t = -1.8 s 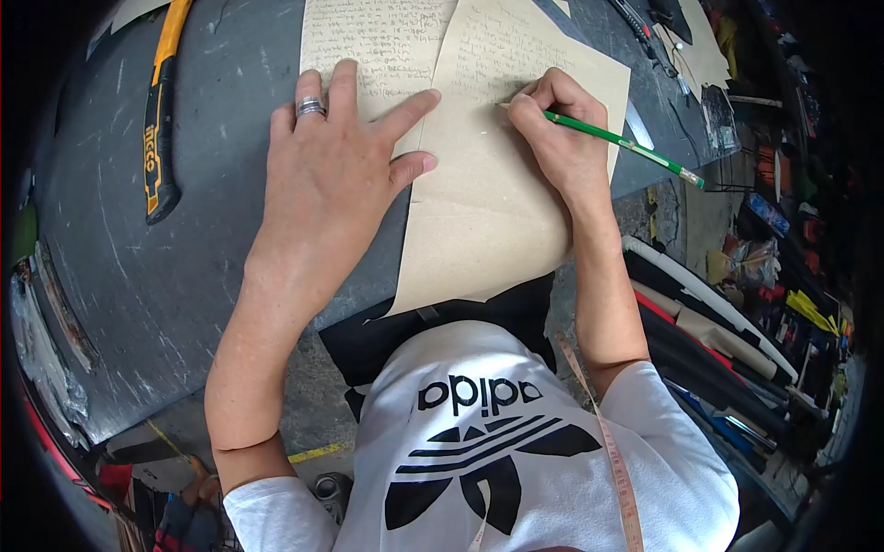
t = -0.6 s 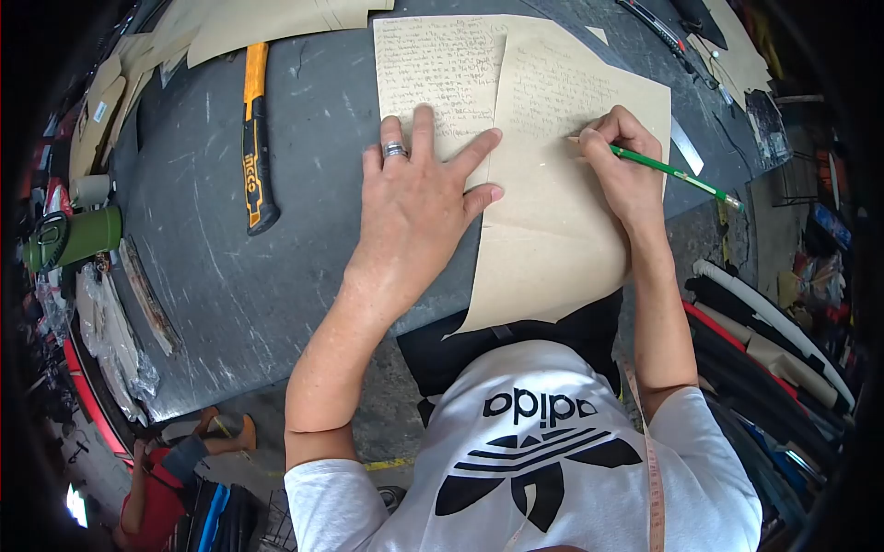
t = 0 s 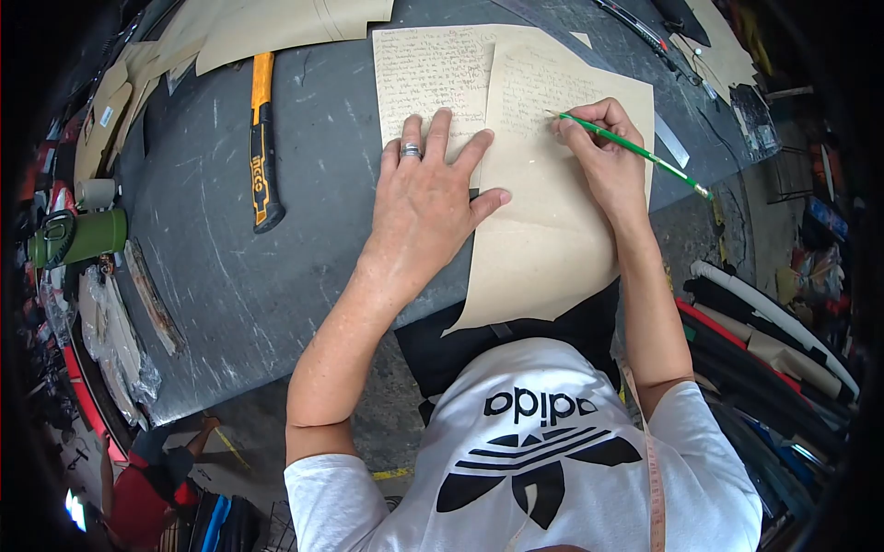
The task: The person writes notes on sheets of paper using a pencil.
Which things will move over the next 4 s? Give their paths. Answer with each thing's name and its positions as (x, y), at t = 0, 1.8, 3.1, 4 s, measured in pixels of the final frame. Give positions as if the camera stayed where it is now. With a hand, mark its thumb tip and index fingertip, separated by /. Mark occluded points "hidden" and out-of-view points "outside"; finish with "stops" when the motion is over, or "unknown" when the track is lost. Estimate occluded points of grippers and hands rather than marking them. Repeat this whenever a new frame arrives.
green pencil: (633, 148) (640, 165) stops
right hand: (559, 120)/(567, 120) (567, 141)/(582, 153) stops

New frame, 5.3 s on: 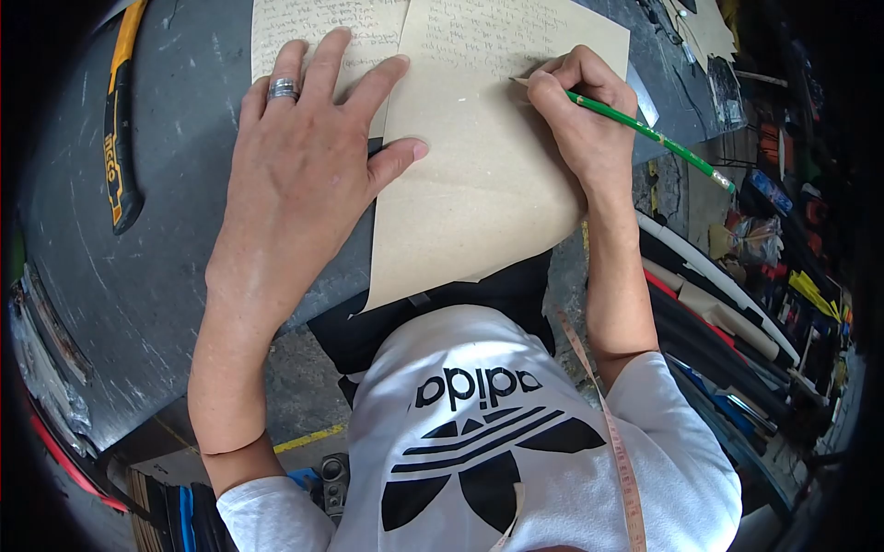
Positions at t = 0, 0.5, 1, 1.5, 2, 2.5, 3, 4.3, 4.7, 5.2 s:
green pencil: (630, 123) (631, 122) (617, 117) (640, 115) (626, 111) (623, 109) (612, 104) (548, 121) (549, 121) (555, 115)
right hand: (526, 80)/(549, 98) (528, 82)/(552, 101) (513, 70)/(536, 92) (548, 60)/(562, 81) (542, 57)/(554, 79) (536, 55)/(546, 76) (525, 42)/(537, 66) (473, 75)/(484, 35) (477, 73)/(487, 35) (489, 55)/(489, 28)

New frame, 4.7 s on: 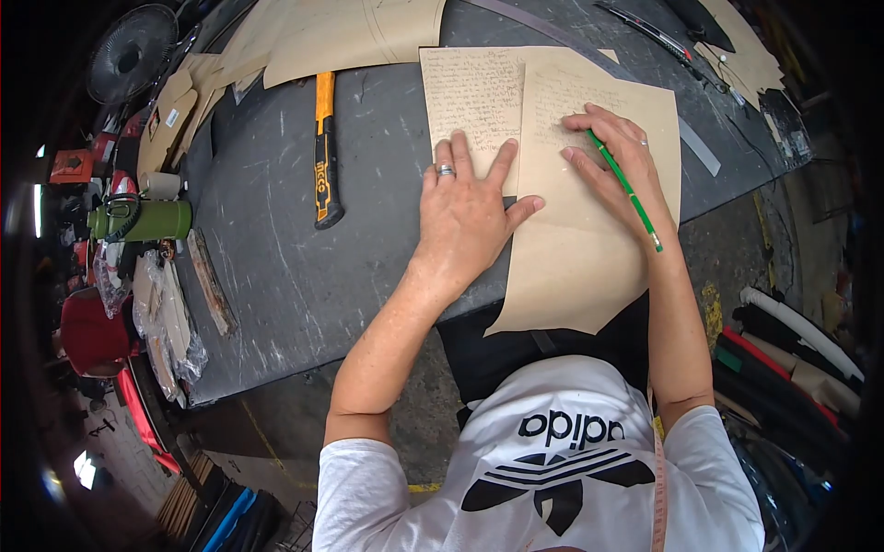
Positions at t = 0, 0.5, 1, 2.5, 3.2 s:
green pencil: (622, 181) (624, 175) (660, 153) (664, 138) (660, 139)
right hand: (570, 152)/(572, 125) (575, 139)/(573, 120) (590, 126)/(596, 127) (606, 108)/(612, 114) (597, 112)/(605, 117)

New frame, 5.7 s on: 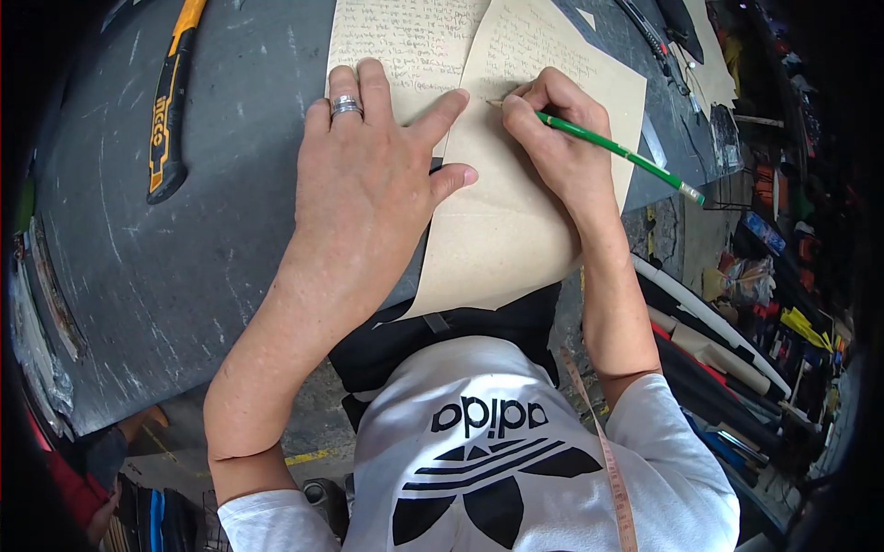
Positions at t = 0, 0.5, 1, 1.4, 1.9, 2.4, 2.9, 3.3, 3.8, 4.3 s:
green pencil: (601, 142) (606, 142) (609, 139) (612, 141) (611, 143) (620, 144) (620, 149) (623, 148) (628, 155) (630, 155)
right hand: (502, 102)/(525, 117) (504, 106)/(525, 121) (511, 102)/(531, 119) (521, 104)/(539, 124) (517, 105)/(540, 126) (521, 107)/(545, 127) (528, 110)/(547, 131) (530, 112)/(551, 131) (539, 115)/(560, 133) (541, 113)/(562, 134)

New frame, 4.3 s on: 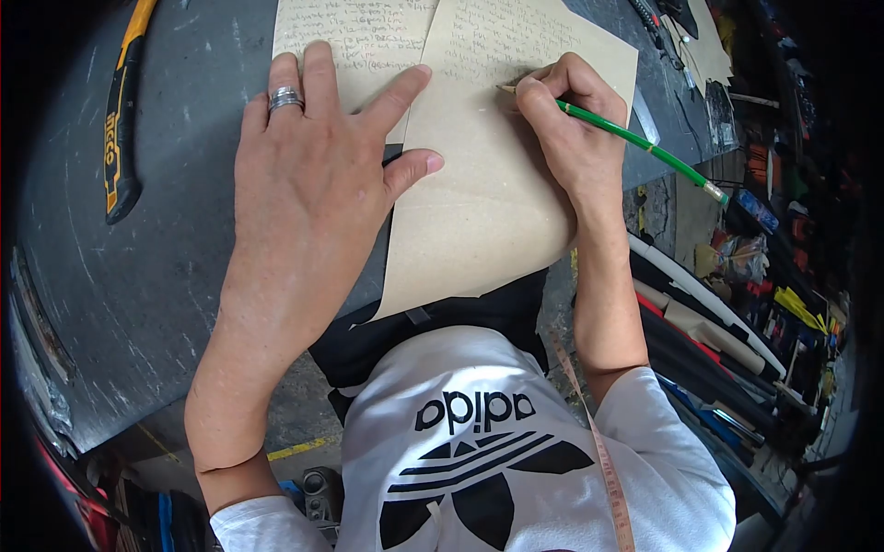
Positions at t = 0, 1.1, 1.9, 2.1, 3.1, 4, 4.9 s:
green pencil: (620, 132) (626, 134) (663, 162) (676, 170) (640, 149) (630, 156) (641, 154)
left hand: (421, 156)/(415, 68) (429, 161)/(416, 72) (437, 158)/(417, 69) (448, 162)/(419, 68) (439, 157)/(416, 66) stops
right hand: (517, 87)/(542, 109) (526, 93)/(544, 114) (544, 58)/(549, 60) (536, 60)/(543, 65) (537, 102)/(553, 122) (541, 107)/(558, 125) (543, 104)/(567, 124)

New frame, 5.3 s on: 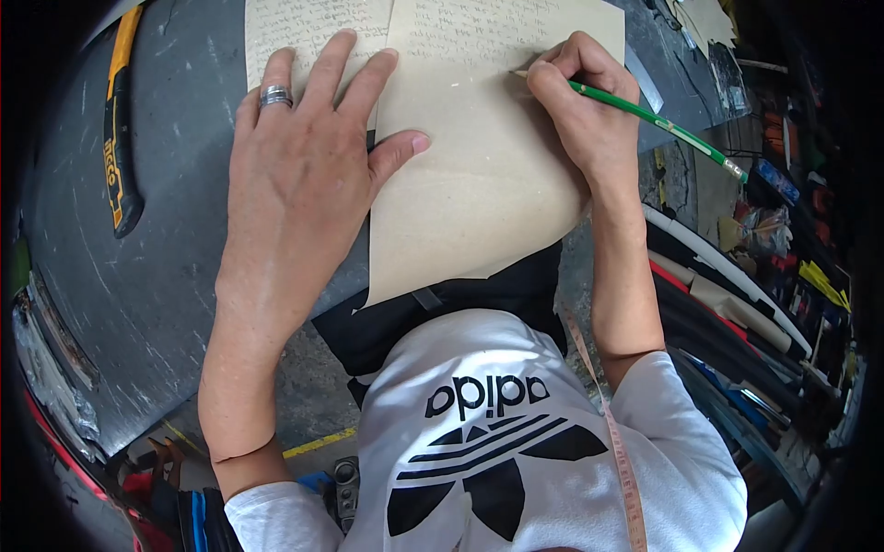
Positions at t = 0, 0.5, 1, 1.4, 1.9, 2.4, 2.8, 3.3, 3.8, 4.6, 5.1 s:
green pencil: (638, 112) (624, 102) (639, 100) (631, 94) (620, 61) (618, 58) (602, 57) (602, 77) (553, 52) (552, 57) (559, 55)
right hand: (533, 69)/(556, 87) (515, 60)/(537, 83) (547, 49)/(557, 73) (537, 45)/(550, 69) (523, 17)/(539, 41) (522, 6)/(534, 21) (502, 13)/(515, 14) (498, 37)/(513, 38) (433, 33)/(457, 47) (433, 37)/(459, 48) (440, 37)/(467, 52)

